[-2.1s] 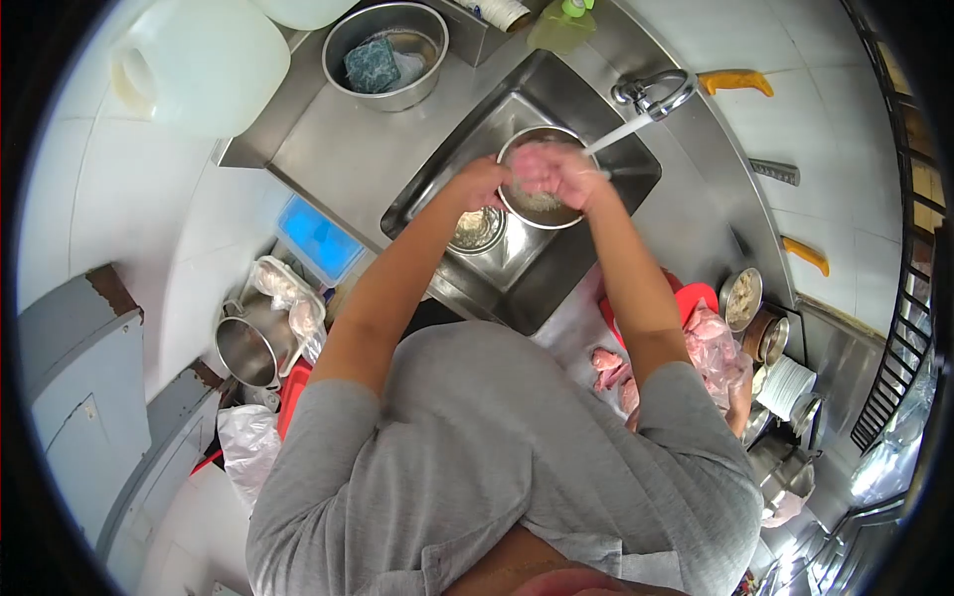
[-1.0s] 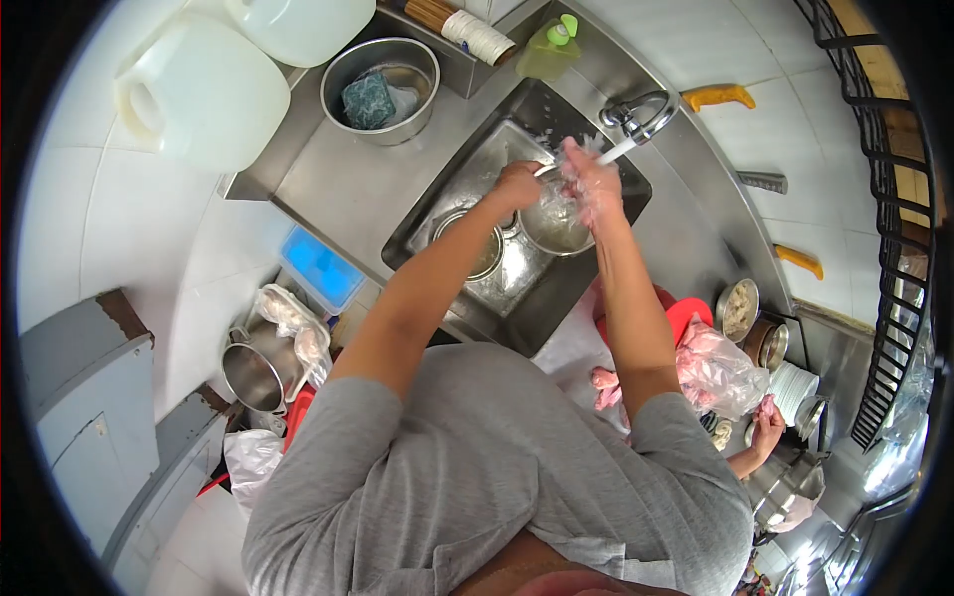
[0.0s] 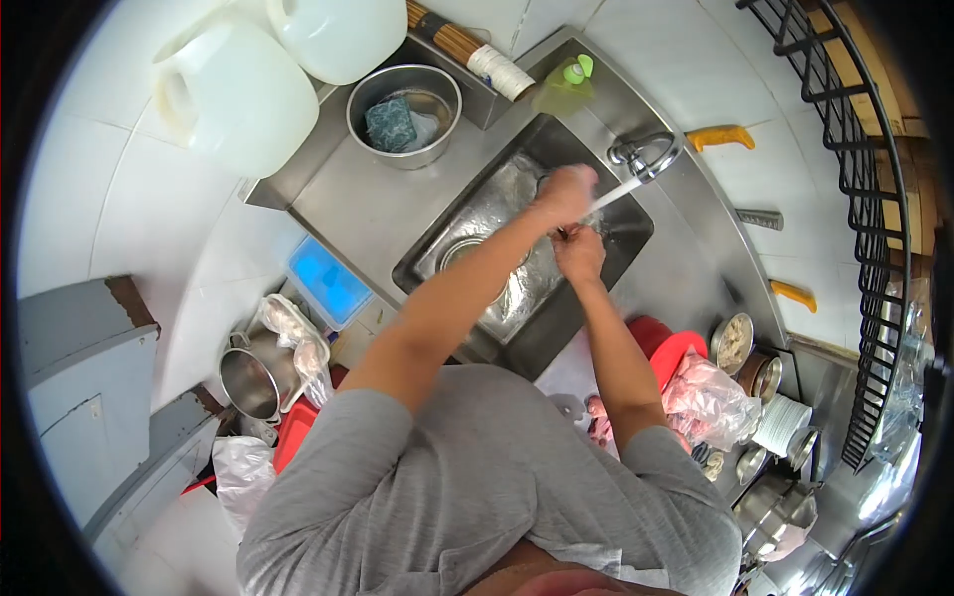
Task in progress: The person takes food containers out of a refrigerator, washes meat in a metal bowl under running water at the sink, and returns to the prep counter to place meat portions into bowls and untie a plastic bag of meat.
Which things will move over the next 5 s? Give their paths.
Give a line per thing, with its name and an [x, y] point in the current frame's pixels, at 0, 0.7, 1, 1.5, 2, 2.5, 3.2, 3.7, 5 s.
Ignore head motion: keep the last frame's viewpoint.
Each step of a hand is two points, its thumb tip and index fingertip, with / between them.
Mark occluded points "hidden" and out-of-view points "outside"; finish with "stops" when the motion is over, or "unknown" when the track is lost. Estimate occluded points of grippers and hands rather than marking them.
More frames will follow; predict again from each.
shiny steel mixing bowl: [563, 212] [524, 224] [542, 238] [566, 246] [487, 188] [257, 234] [216, 426] [219, 485] outside
chrome faucet handle: [619, 153] [619, 153] [619, 153] [619, 153] [641, 167] [638, 173] [637, 166] [602, 195] hidden
left hand: [592, 188]/[588, 175] [497, 223]/[499, 201] [532, 226]/[535, 204] [538, 233]/[541, 221] [452, 211]/[474, 163] [224, 299]/[211, 232] [211, 462]/[181, 432] [222, 514]/[200, 497] outside
right hand: [553, 234]/[561, 226] [559, 192]/[548, 192] [567, 188]/[559, 194] [579, 194]/[569, 190] [640, 175]/[642, 159] [645, 157]/[638, 156] [651, 151]/[640, 161] [522, 221]/[520, 221] [276, 492]/[278, 487]

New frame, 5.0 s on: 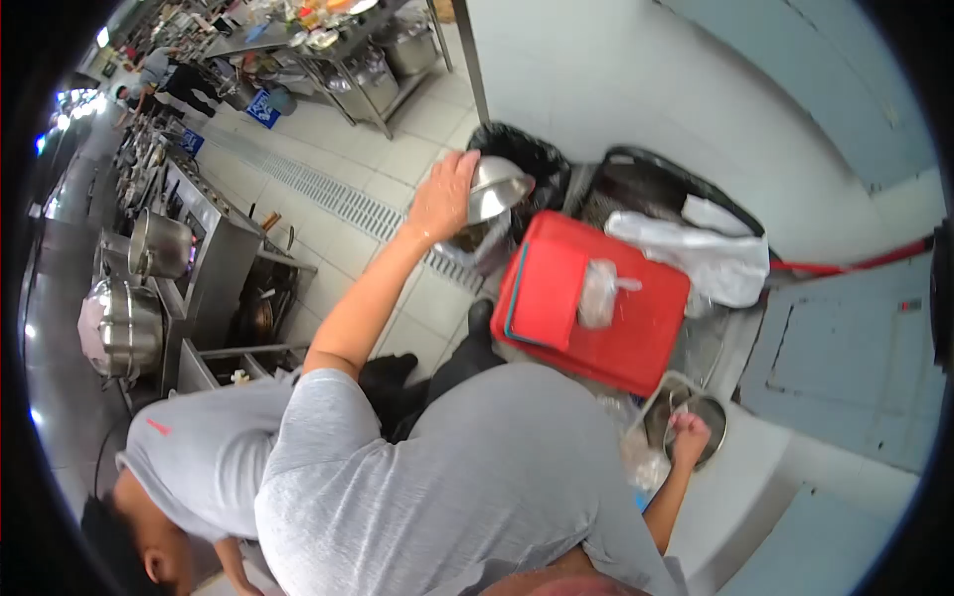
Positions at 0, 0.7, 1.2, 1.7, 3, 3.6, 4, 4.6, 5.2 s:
shiny steel mixing bowl: [495, 188] [301, 139] [244, 122] [250, 71] outside outside outside outside outside
left hand: [462, 187]/[474, 154] [291, 156]/[291, 133] [247, 148]/[246, 132] [251, 100]/[253, 85] outside outside outside outside outside
right hand: [683, 413]/[679, 416] [630, 251]/[628, 249] [494, 222]/[503, 220] [427, 146]/[431, 153] outside outside outside outside outside

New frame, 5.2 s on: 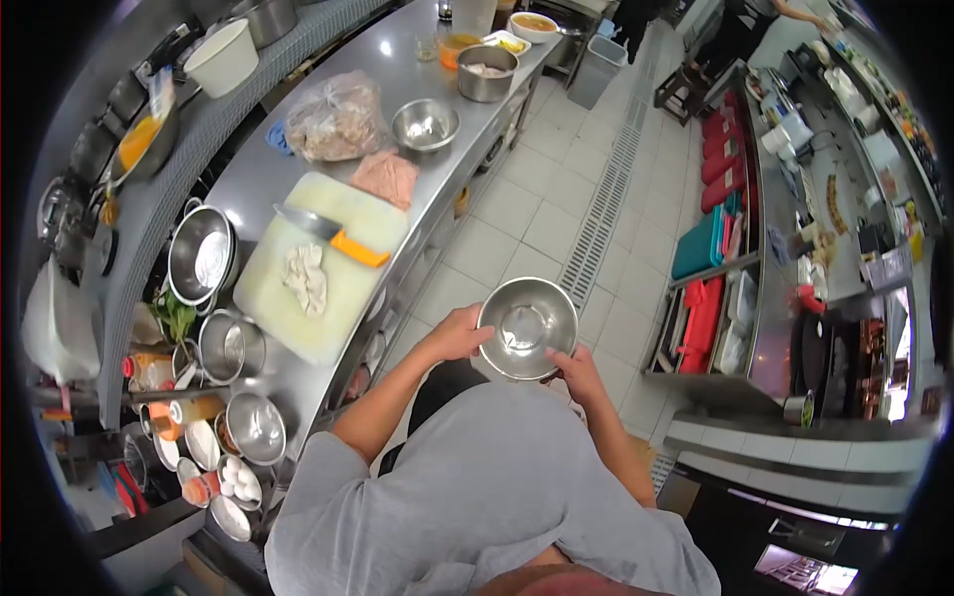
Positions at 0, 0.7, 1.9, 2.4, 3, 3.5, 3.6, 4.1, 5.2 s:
shiny steel mixing bowl: [526, 328] [450, 149] [415, 80] [274, 290] [251, 432] [250, 420] stops
empty shallow steel bowl: [425, 127] [425, 127] [425, 127] [425, 127] [425, 127] [425, 127] [412, 88] [423, 91] [417, 94]
left hand: [490, 327]/[491, 319] [431, 159]/[430, 159] [414, 97]/[419, 102] [302, 313]/[312, 313] [269, 451]/[281, 449] [420, 110]/[399, 107] [433, 100]/[413, 97] [472, 74]/[451, 81] [473, 71]/[452, 75]
right hand: [552, 347]/[545, 345] [523, 90]/[521, 89] [488, 69]/[482, 66] [489, 69]/[484, 64] [494, 63]/[492, 57] [481, 73]/[477, 61] stops

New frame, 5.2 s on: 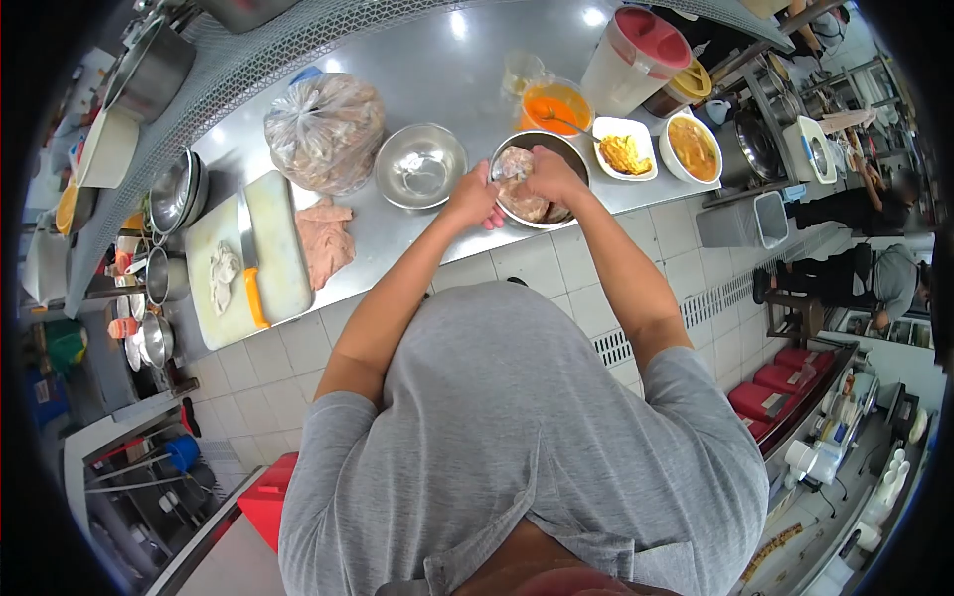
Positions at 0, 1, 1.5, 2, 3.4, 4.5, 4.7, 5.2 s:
small knotted bag of meat: [522, 183] [395, 229] [387, 227] stops
left hand: [498, 185]/[482, 162] [371, 240]/[369, 215] [346, 241]/[341, 230] [365, 330]/[367, 316] [516, 334]/[515, 312] [504, 299]/[508, 277] [507, 299]/[510, 277] [502, 307]/[505, 282]
right hand: [518, 188]/[531, 161] [398, 224]/[404, 197] [348, 304]/[340, 285] [581, 341]/[587, 358] [724, 511]/[713, 514] [825, 410]/[822, 417] [824, 419]/[828, 427] [830, 423]/[837, 435]

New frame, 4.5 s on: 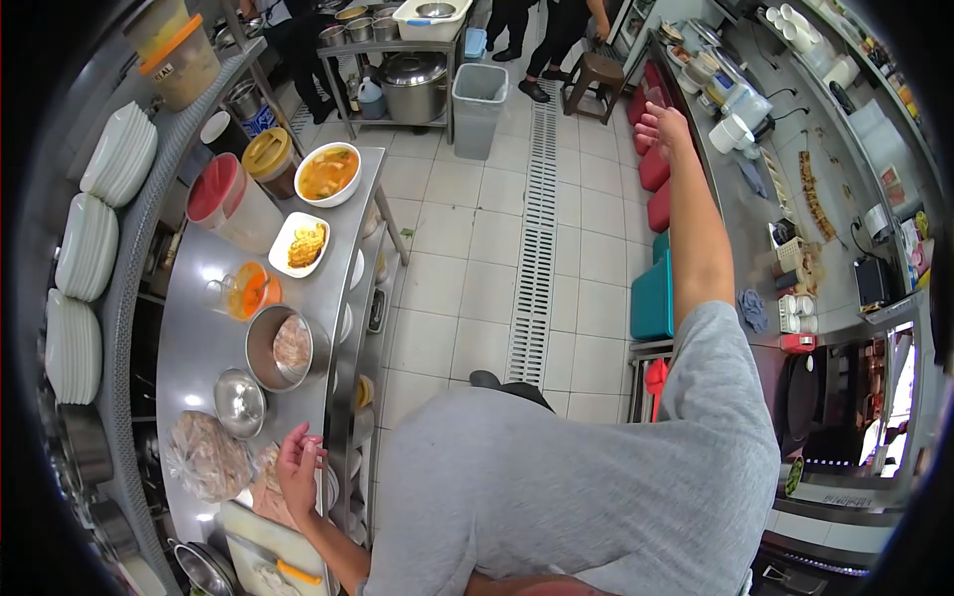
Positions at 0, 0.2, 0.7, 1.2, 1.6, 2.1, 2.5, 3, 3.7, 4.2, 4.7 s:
stacked steel bowls of bagged meat: outside outside outside outside outside outside outside outside outside outside [675, 81]
left hand: [309, 441]/[306, 425] [308, 440]/[305, 424] [309, 449]/[303, 432] [316, 447]/[308, 429] [318, 439]/[311, 423] [321, 437]/[313, 422] [327, 437]/[322, 424] [375, 340]/[375, 323] [520, 236]/[510, 233] [566, 211]/[557, 211] [559, 228]/[548, 227]
right hand: [645, 103]/[659, 107] [656, 107]/[674, 102] [667, 100]/[692, 92] [664, 95]/[686, 90] [661, 94]/[682, 90] [661, 89]/[667, 87] [630, 122]/[626, 125] [657, 148]/[655, 154] [681, 120]/[676, 124] [696, 102]/[683, 107] [689, 135]/[682, 129]

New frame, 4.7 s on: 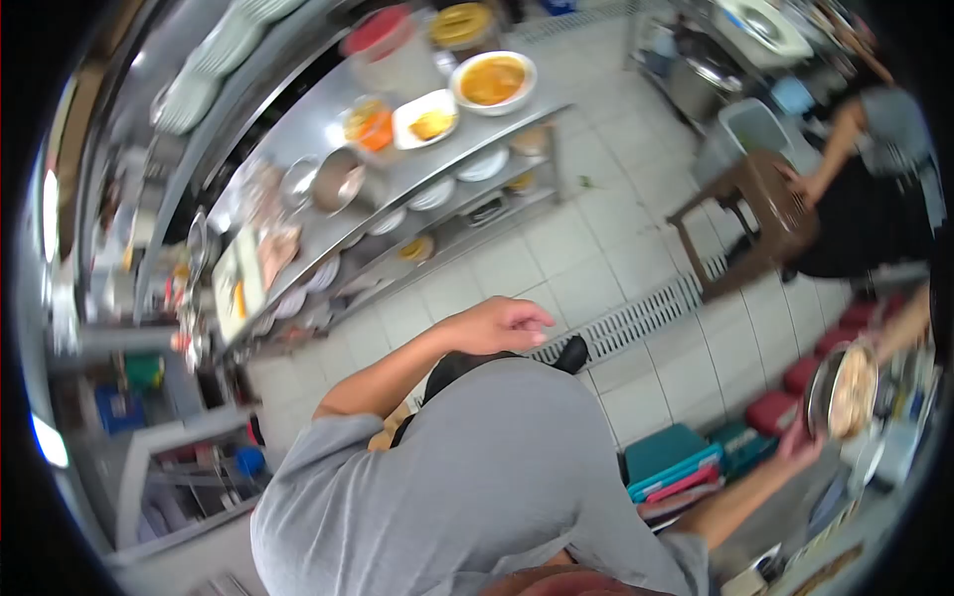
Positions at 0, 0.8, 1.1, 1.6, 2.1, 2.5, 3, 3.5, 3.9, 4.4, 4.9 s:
straight-sided steel pot: [347, 183] [347, 183] [347, 183] [347, 183] [347, 183] [347, 183] [340, 187] [331, 200] [327, 204] stops
small plastic-wrapped meat portion: [353, 185] [353, 185] [353, 185] [353, 185] [353, 185] [352, 189] [350, 195] [329, 206] [325, 210] [325, 210] [306, 185]
stacked steel bowls of bagged meat: [844, 393] [329, 200] [270, 150] [286, 137] stops
left hand: [539, 340]/[549, 324] [273, 287]/[284, 265] [251, 289]/[260, 277] [237, 284]/[244, 280] [242, 253]/[242, 242] [281, 227]/[279, 199] [310, 225]/[306, 216] [302, 242]/[298, 232] [299, 244]/[293, 237] stops
right hand: [821, 423]/[829, 406] [343, 209]/[350, 192] [290, 149]/[295, 145] [309, 132]/[312, 131] [313, 135]/[321, 128] [339, 187]/[343, 170] [338, 200]/[342, 181] [317, 209]/[317, 191] [314, 208]/[315, 190] [309, 207]/[313, 192] [289, 189]/[301, 159]

